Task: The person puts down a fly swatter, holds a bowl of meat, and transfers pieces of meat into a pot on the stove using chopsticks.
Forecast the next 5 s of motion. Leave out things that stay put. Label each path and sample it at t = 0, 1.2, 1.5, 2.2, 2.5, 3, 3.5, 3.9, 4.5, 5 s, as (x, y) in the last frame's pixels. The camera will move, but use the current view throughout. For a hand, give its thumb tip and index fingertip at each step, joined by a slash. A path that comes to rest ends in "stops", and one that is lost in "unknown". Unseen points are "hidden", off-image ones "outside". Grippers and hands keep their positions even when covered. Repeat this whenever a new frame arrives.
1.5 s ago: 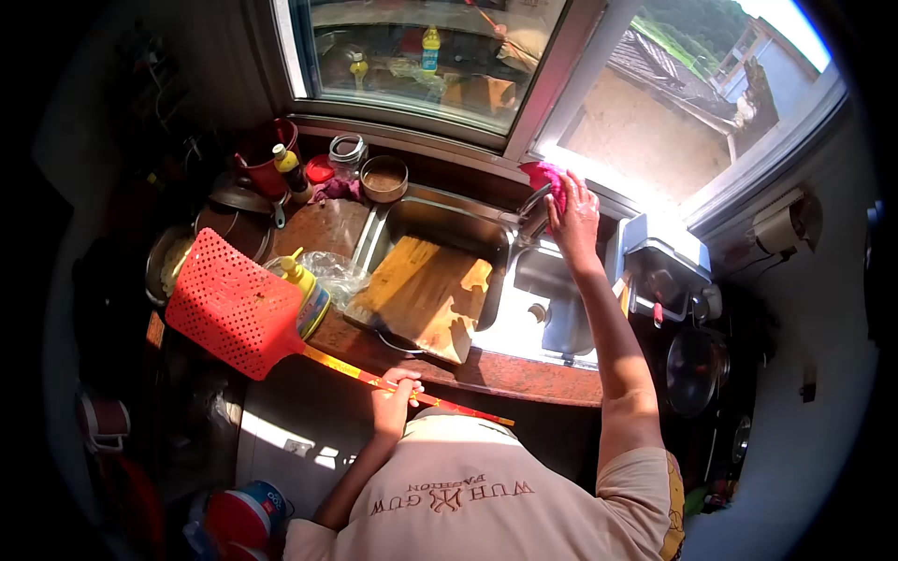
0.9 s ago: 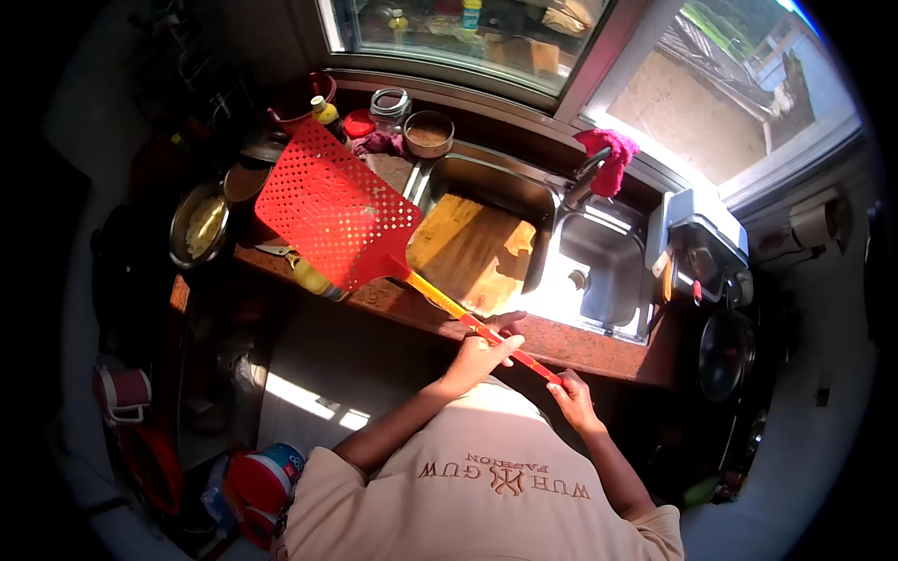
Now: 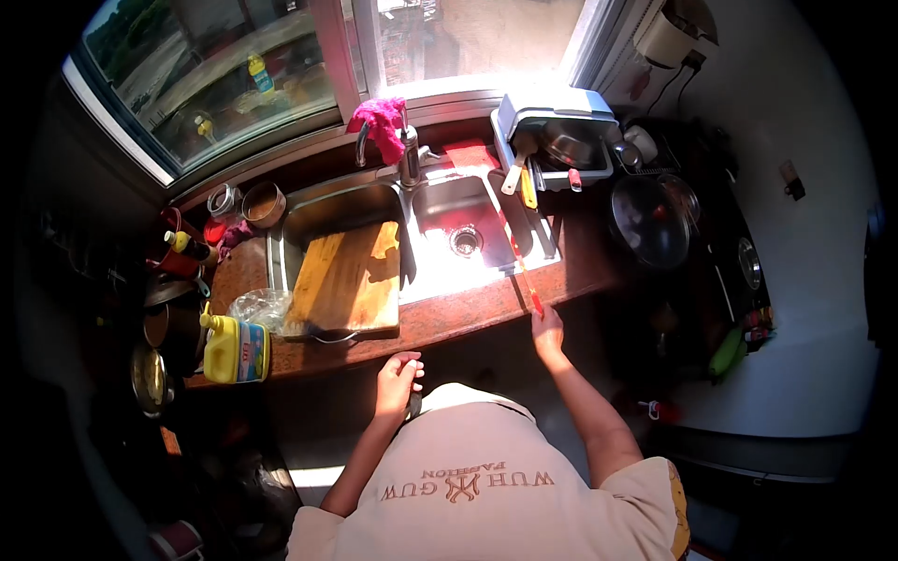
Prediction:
red fly swatter: (494, 199) (508, 238) stops
left hand: (414, 362)/(418, 355) (497, 348)/(500, 342) (482, 342)/(487, 340) (519, 366)/(524, 366) (577, 395)/(579, 393) (638, 415)/(638, 415) (688, 360)/(688, 360) (682, 316)/(681, 315) (715, 262)/(713, 262) (707, 249)/(705, 250)
right hand: (536, 310)/(540, 308) (592, 336)/(601, 337) (582, 420)/(582, 426) (536, 448)/(527, 452) (559, 455)/(559, 457) (589, 456)/(588, 455) (671, 393)/(671, 388) (711, 314)/(711, 307) (699, 220)/(695, 222) (693, 212)/(694, 212)

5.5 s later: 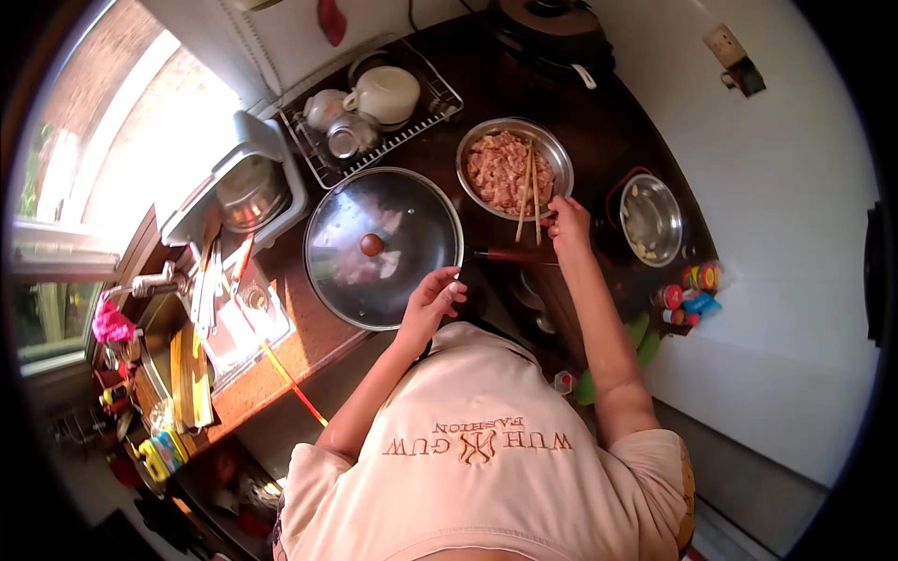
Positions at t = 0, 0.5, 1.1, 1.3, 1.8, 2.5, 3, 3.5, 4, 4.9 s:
steel bowl of raw meat: (514, 170) (556, 285) (582, 345) (591, 337) (611, 311) (620, 290) (618, 271) stops
pair of wooden chopsticks: (530, 191) (530, 191) (530, 191) (580, 360) (633, 334) (638, 339) (644, 309) (679, 283) (673, 256) (643, 298)
left hand: (456, 285)/(458, 268) (515, 313)/(513, 272) (539, 354)/(555, 307) (555, 349)/(565, 300) (589, 331)/(587, 289) (598, 308)/(594, 264) (592, 291)/(587, 244) (594, 285)/(585, 237) stops
right hand: (554, 200)/(555, 202) (584, 337)/(586, 332) (596, 413)/(608, 390) (578, 400)/(588, 377) (659, 352)/(667, 344) (659, 347)/(661, 343) (678, 323)/(678, 317) (709, 298)/(710, 294) (695, 254)/(696, 250) (670, 304)/(672, 296)

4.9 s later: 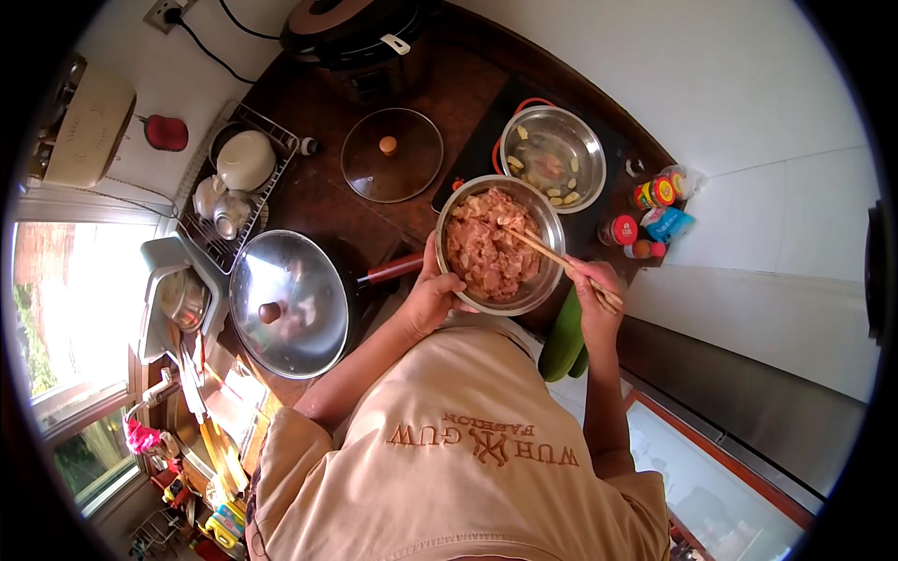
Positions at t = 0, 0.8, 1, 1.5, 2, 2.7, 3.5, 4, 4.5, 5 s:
pair of wooden chopsticks: (561, 262) (605, 225) (617, 199) (605, 199) (550, 242) (553, 242) (607, 223) (616, 202) (618, 206) (612, 209)
right hand: (576, 275)/(576, 264) (639, 248)/(642, 238) (644, 215)/(644, 207) (630, 206)/(632, 197) (570, 255)/(571, 241) (583, 253)/(588, 246) (641, 251)/(646, 244) (638, 213)/(638, 204) (633, 213)/(633, 205) (634, 218)/(634, 213)

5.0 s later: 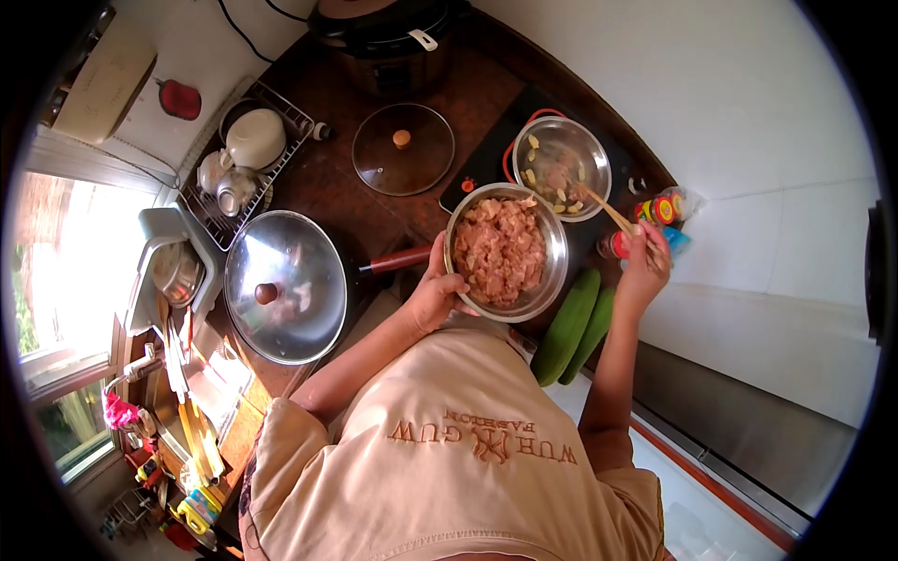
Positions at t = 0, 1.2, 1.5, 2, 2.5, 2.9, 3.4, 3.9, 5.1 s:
pair of wooden chopsticks: (617, 217) (564, 225) (595, 190) (582, 194) (546, 236) (572, 216) (584, 193) (562, 258) (614, 225)
right hand: (638, 227)/(639, 222) (600, 242)/(604, 236) (631, 211)/(631, 204) (614, 206)/(617, 199) (571, 240)/(573, 232) (609, 236)/(613, 230) (602, 197)/(604, 190) (593, 268)/(595, 258) (646, 249)/(648, 243)

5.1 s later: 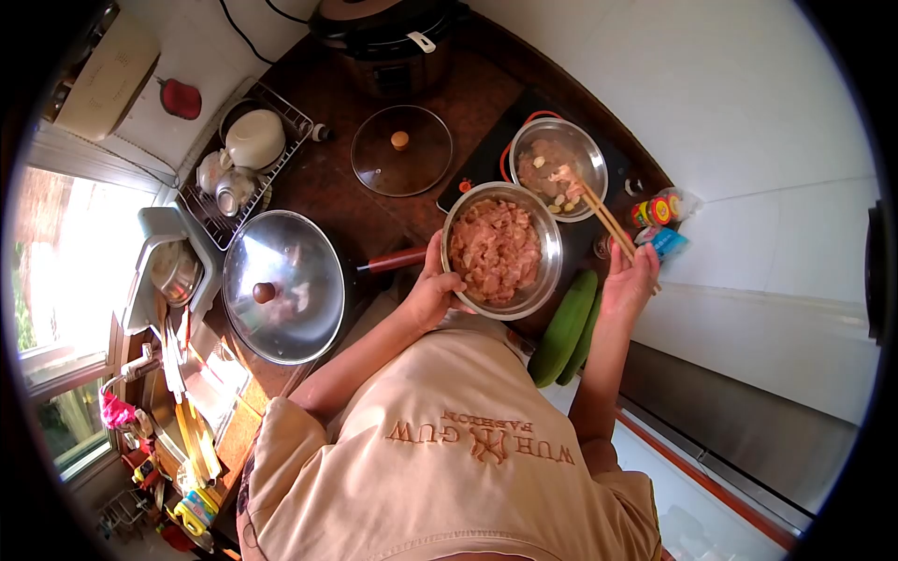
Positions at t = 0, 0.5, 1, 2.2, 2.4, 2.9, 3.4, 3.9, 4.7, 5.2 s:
pair of wooden chopsticks: (612, 226) (616, 212) (563, 255) (610, 199) (605, 208) (583, 208) (602, 218) (597, 229) (558, 257) (570, 250)
right hand: (643, 250)/(645, 244) (634, 218)/(636, 211) (593, 268)/(594, 257) (625, 200)/(627, 193) (634, 217)/(636, 209) (616, 219)/(619, 213) (617, 219)/(622, 209) (629, 249)/(632, 239) (579, 265)/(582, 257) (599, 267)/(604, 262)

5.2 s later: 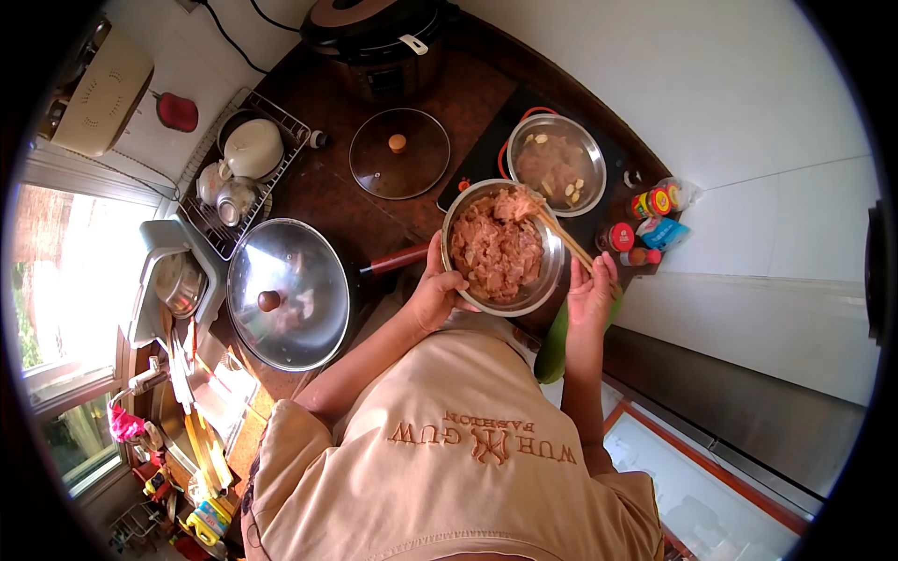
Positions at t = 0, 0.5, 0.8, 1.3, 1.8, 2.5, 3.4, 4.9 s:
pair of wooden chopsticks: (571, 244) (615, 199) (621, 198) (569, 246) (566, 230) (591, 175) (548, 246) (598, 212)
right hand: (600, 260)/(605, 255) (634, 205)/(636, 199) (643, 210)/(646, 201) (595, 250)/(596, 237) (596, 243)/(600, 240) (606, 179)/(608, 173) (558, 253)/(556, 247) (626, 228)/(632, 223)

